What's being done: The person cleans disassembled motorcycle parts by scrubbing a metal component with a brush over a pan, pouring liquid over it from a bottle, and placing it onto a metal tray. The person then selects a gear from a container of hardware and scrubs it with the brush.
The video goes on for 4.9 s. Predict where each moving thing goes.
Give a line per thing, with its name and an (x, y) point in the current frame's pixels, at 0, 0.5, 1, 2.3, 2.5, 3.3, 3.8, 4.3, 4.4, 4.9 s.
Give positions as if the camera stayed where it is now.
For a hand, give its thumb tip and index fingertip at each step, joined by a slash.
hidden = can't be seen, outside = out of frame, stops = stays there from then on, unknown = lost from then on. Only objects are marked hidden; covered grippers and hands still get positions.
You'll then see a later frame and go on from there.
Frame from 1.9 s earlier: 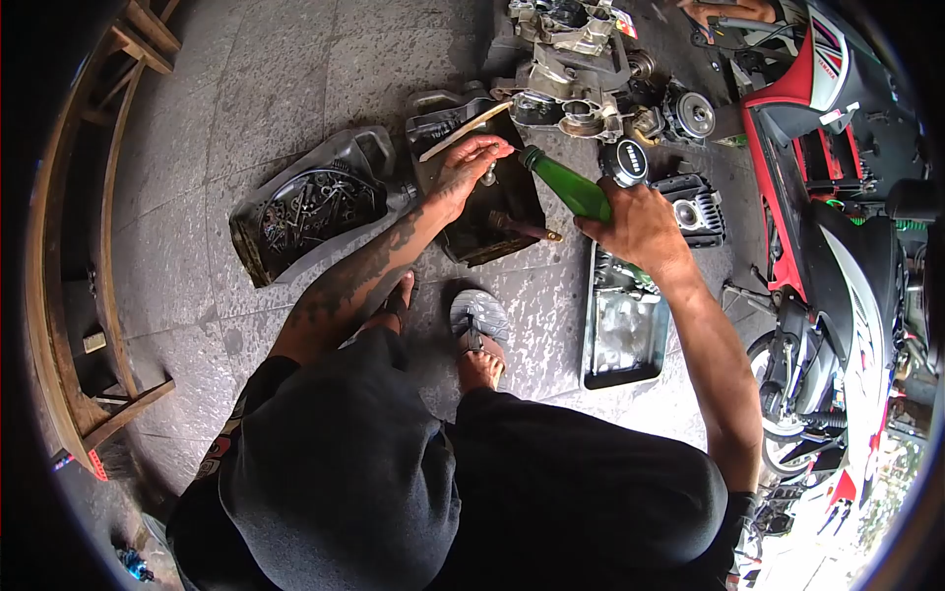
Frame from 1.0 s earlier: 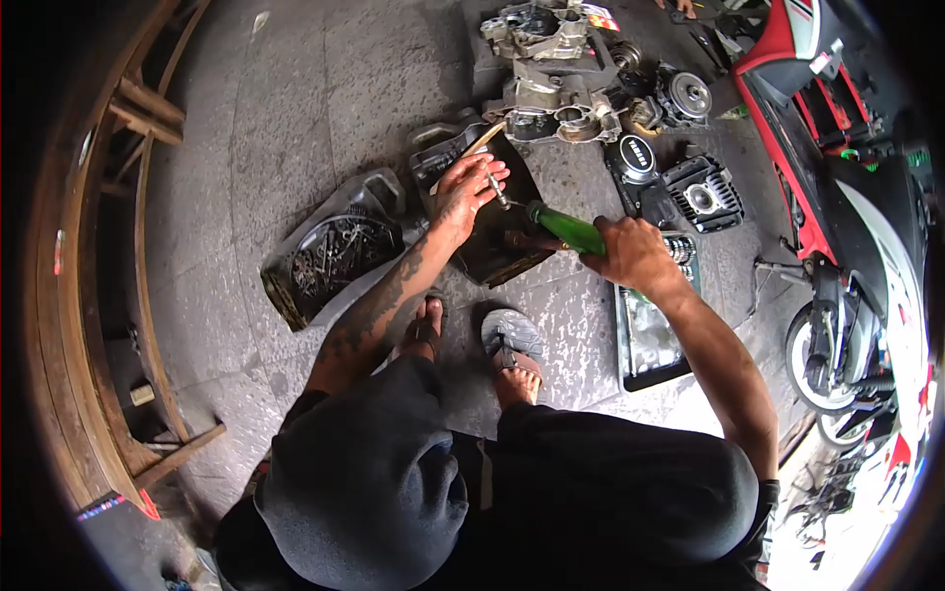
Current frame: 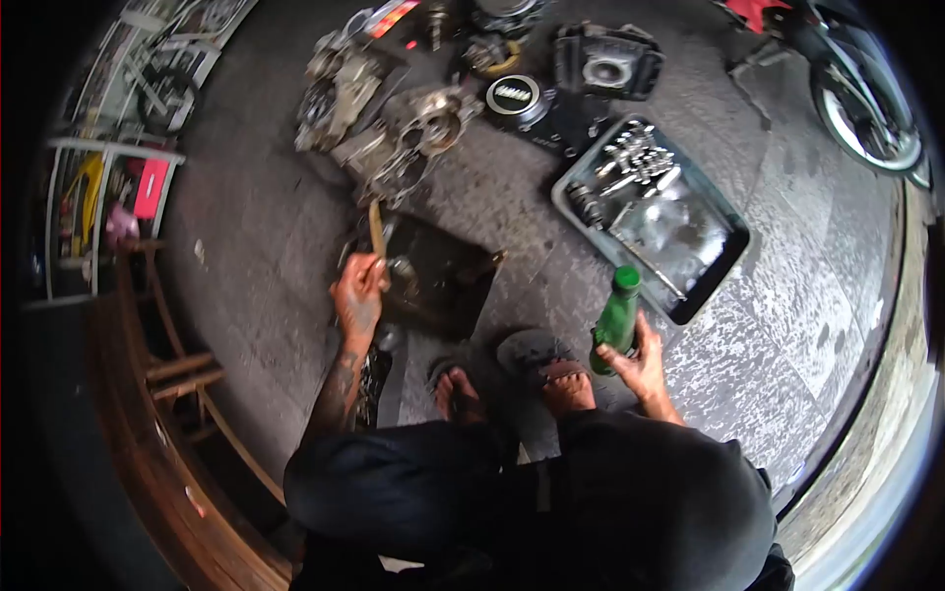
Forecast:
green plastic bottle: (616, 321) (619, 340) (607, 340) (597, 339) stops
metal shaft with lever arm: (393, 272) (383, 271) (466, 225) (721, 221) hidden hidden hidden hidden hidden hidden
left hand: (379, 262)/(378, 260) (360, 264)/(357, 264) (422, 209)/(417, 205) (713, 207)/(693, 188) (723, 196)/(716, 180) (313, 385)/(309, 374) (403, 420)/(396, 411) (336, 429)/(331, 420) (333, 431)/(328, 422) (359, 406)/(340, 400)
right hand: (600, 348)/(620, 310) (597, 355)/(626, 318) (595, 354)/(620, 318) (762, 347)/(781, 350) (761, 348)/(779, 352) (665, 252)/(669, 222) (404, 390)/(386, 391) (393, 397)/(383, 396) (391, 399)/(383, 398) (395, 407)/(383, 403)

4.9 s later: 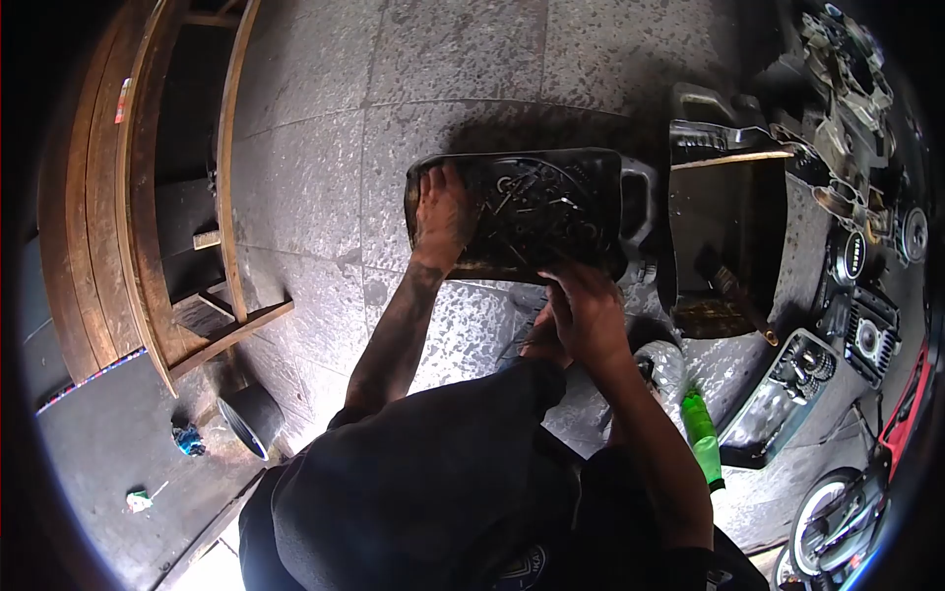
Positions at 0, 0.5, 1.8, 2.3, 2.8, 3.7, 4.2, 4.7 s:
dark-handled paintbrush: (738, 298) (738, 298) (738, 298) (738, 298) (740, 296) (744, 290) (759, 246) (740, 215)
left hand: (468, 192)/(456, 161) (464, 200)/(447, 188) (467, 207)/(451, 171) (452, 195)/(446, 178) (480, 241)/(477, 197) (706, 213)/(707, 202) (695, 215)/(715, 186) (698, 207)/(712, 184)
right hand: (557, 291)/(551, 271) (615, 284)/(610, 261) (637, 236)/(634, 209) (689, 252)/(691, 226) (737, 292)/(738, 266) (749, 291)/(760, 278) (754, 239)/(756, 237) (736, 209)/(736, 212)

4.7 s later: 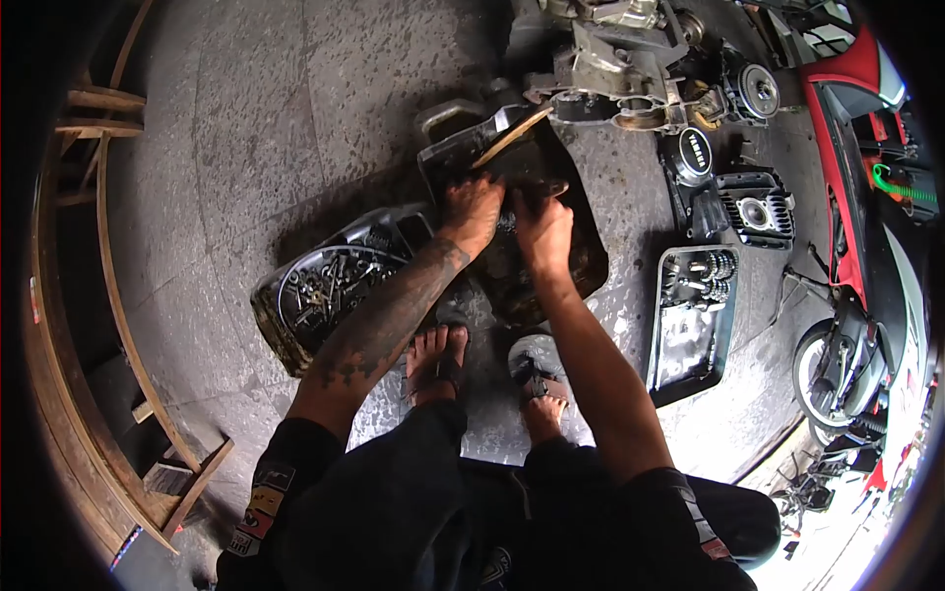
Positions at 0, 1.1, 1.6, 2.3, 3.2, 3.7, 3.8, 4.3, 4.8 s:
dark-handled paintbrush: (537, 191) (559, 204) (540, 219) (544, 208) (563, 210) (549, 239) (566, 224) (582, 236) (563, 218)
small metal gear: (503, 220) (513, 234) hidden hidden hidden hidden hidden hidden (508, 195)
left hand: (495, 206)/(499, 178) (497, 204)/(493, 197) (491, 203)/(509, 188) (494, 197)/(511, 184) (499, 195)/(514, 185) (488, 215)/(512, 188) (491, 216)/(515, 188) (499, 227)/(514, 188) (474, 196)/(491, 185)
right hand: (519, 191)/(525, 193) (537, 201)/(539, 204) (518, 224)/(521, 213) (538, 219)/(538, 211) (535, 210)/(542, 206) (526, 240)/(530, 236) (537, 227)/(540, 224) (560, 239)/(565, 231) (540, 215)/(544, 207)

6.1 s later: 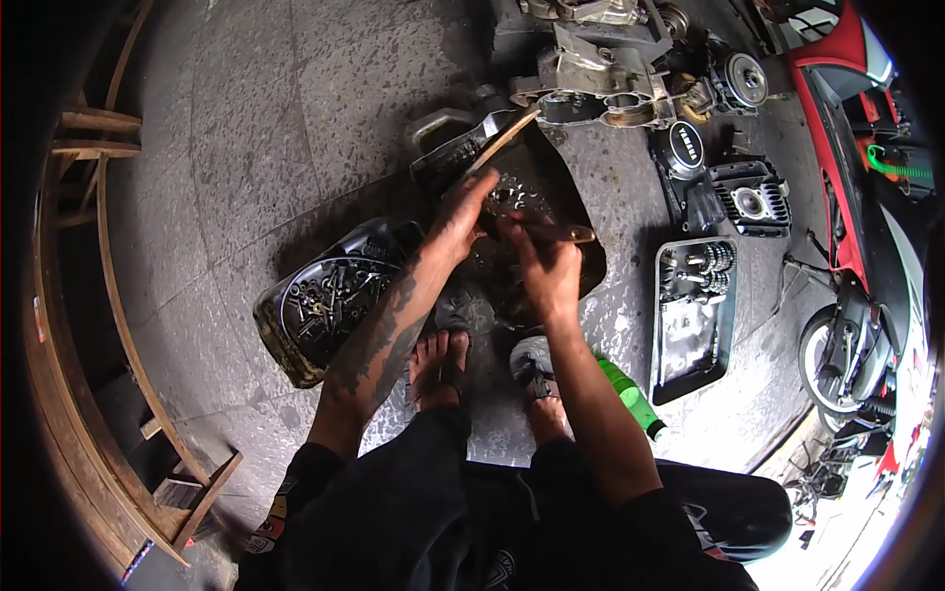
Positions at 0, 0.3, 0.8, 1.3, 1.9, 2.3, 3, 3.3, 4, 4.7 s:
wooden wire brush: (502, 140) (502, 140) (502, 140) (501, 161) (500, 193) (497, 217) (507, 188) (510, 193) (497, 191) (508, 196)
dark-handled paintbrush: (551, 232) (579, 228) (587, 269) stops
small metal gear: (498, 204) (496, 197) (486, 203) (494, 226) (491, 214) (482, 226) (490, 218) (496, 227) stops
left hand: (493, 176)/(499, 178) (488, 170)/(502, 174) (462, 179)/(491, 179) (459, 210)/(491, 205) (456, 200)/(486, 187) (440, 201)/(480, 188) (450, 197)/(476, 188) (456, 208)/(484, 201) (447, 201)/(499, 193) (459, 195)/(490, 193)
right hand: (521, 227)/(522, 214) (572, 233)/(577, 225) (621, 217)/(627, 185) (526, 179)/(511, 148) (530, 241)/(517, 201) (522, 252)/(512, 211) (523, 222)/(516, 184) (528, 231)/(519, 191) (513, 236)/(507, 193) (521, 231)/(514, 194)

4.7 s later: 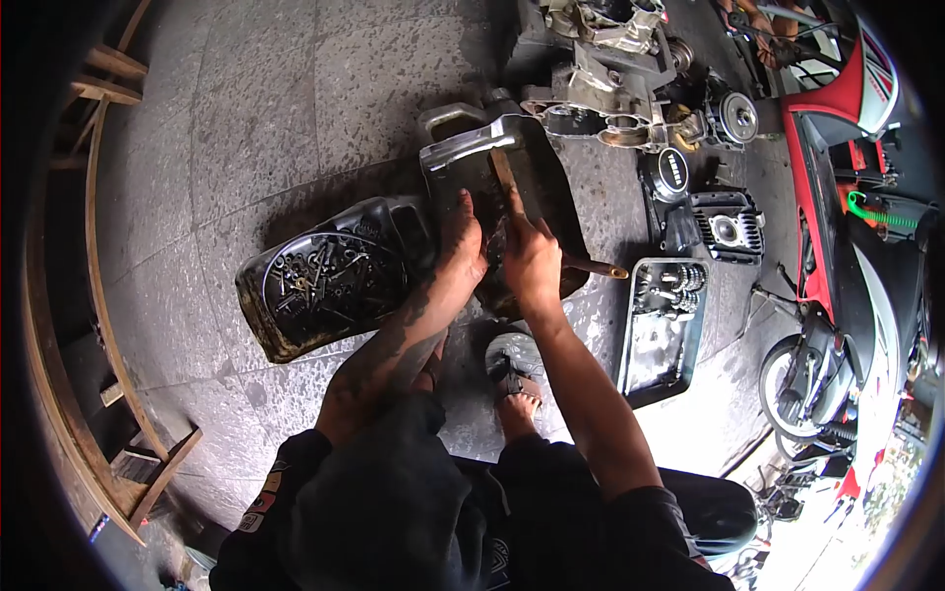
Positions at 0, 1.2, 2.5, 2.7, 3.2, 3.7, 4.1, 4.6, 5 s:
wooden wire brush: (511, 192) (517, 196) (527, 197) (531, 204) (510, 203) (501, 207) (495, 209) (516, 202) (518, 185)
small metal gear: (492, 228) (493, 227) (476, 201) (479, 200) (493, 224) (486, 219) (484, 218) (494, 225) (498, 220)
left hand: (461, 187)/(490, 189) (459, 192)/(482, 191) (454, 182)/(470, 179) (457, 183)/(473, 179) (471, 194)/(505, 205) (445, 186)/(495, 187) (444, 181)/(495, 182) (453, 195)/(493, 191) (453, 191)/(505, 187)
right hand: (517, 228)/(515, 192) (520, 233)/(525, 195) (531, 239)/(531, 200) (530, 246)/(537, 209) (512, 242)/(515, 203) (509, 246)/(507, 207) (508, 252)/(504, 210) (522, 238)/(525, 205) (520, 225)/(521, 185)

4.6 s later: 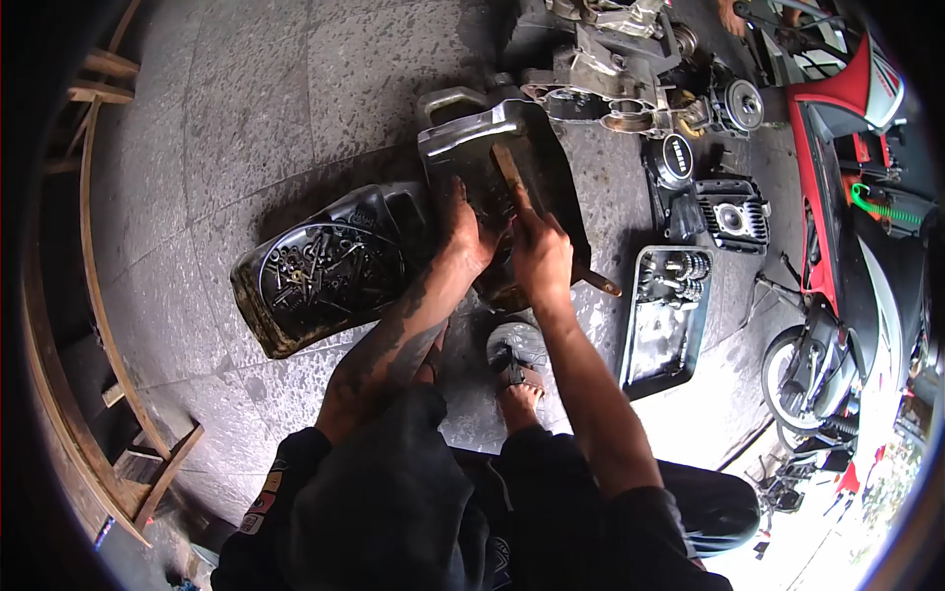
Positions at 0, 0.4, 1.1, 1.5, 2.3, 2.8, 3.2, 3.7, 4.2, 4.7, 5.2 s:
wooden wire brush: (517, 189) (519, 172) (498, 177) (504, 183) (483, 178) (501, 166) (499, 160) (493, 165) (497, 181) (511, 167) (537, 143)
small metal gear: (495, 213) (498, 207) (485, 200) (481, 201) (476, 203) (482, 200) (485, 197) (481, 202) (484, 207) (485, 198) (487, 183)
left hand: (452, 182)/(493, 177) (452, 178)/(505, 174) (440, 169)/(501, 166) (421, 167)/(488, 160) (427, 171)/(485, 162) (447, 171)/(497, 167) (428, 171)/(483, 160) (427, 176)/(491, 170) (429, 172)/(491, 170) (430, 168)/(480, 159) (483, 174)/(484, 168)
right hand: (523, 226)/(527, 192) (522, 213)/(522, 171) (515, 229)/(514, 187) (513, 231)/(514, 193) (498, 237)/(499, 191) (511, 218)/(512, 177) (507, 211)/(511, 172) (501, 220)/(505, 179) (507, 237)/(507, 194) (521, 213)/(524, 173) (533, 203)/(546, 158)

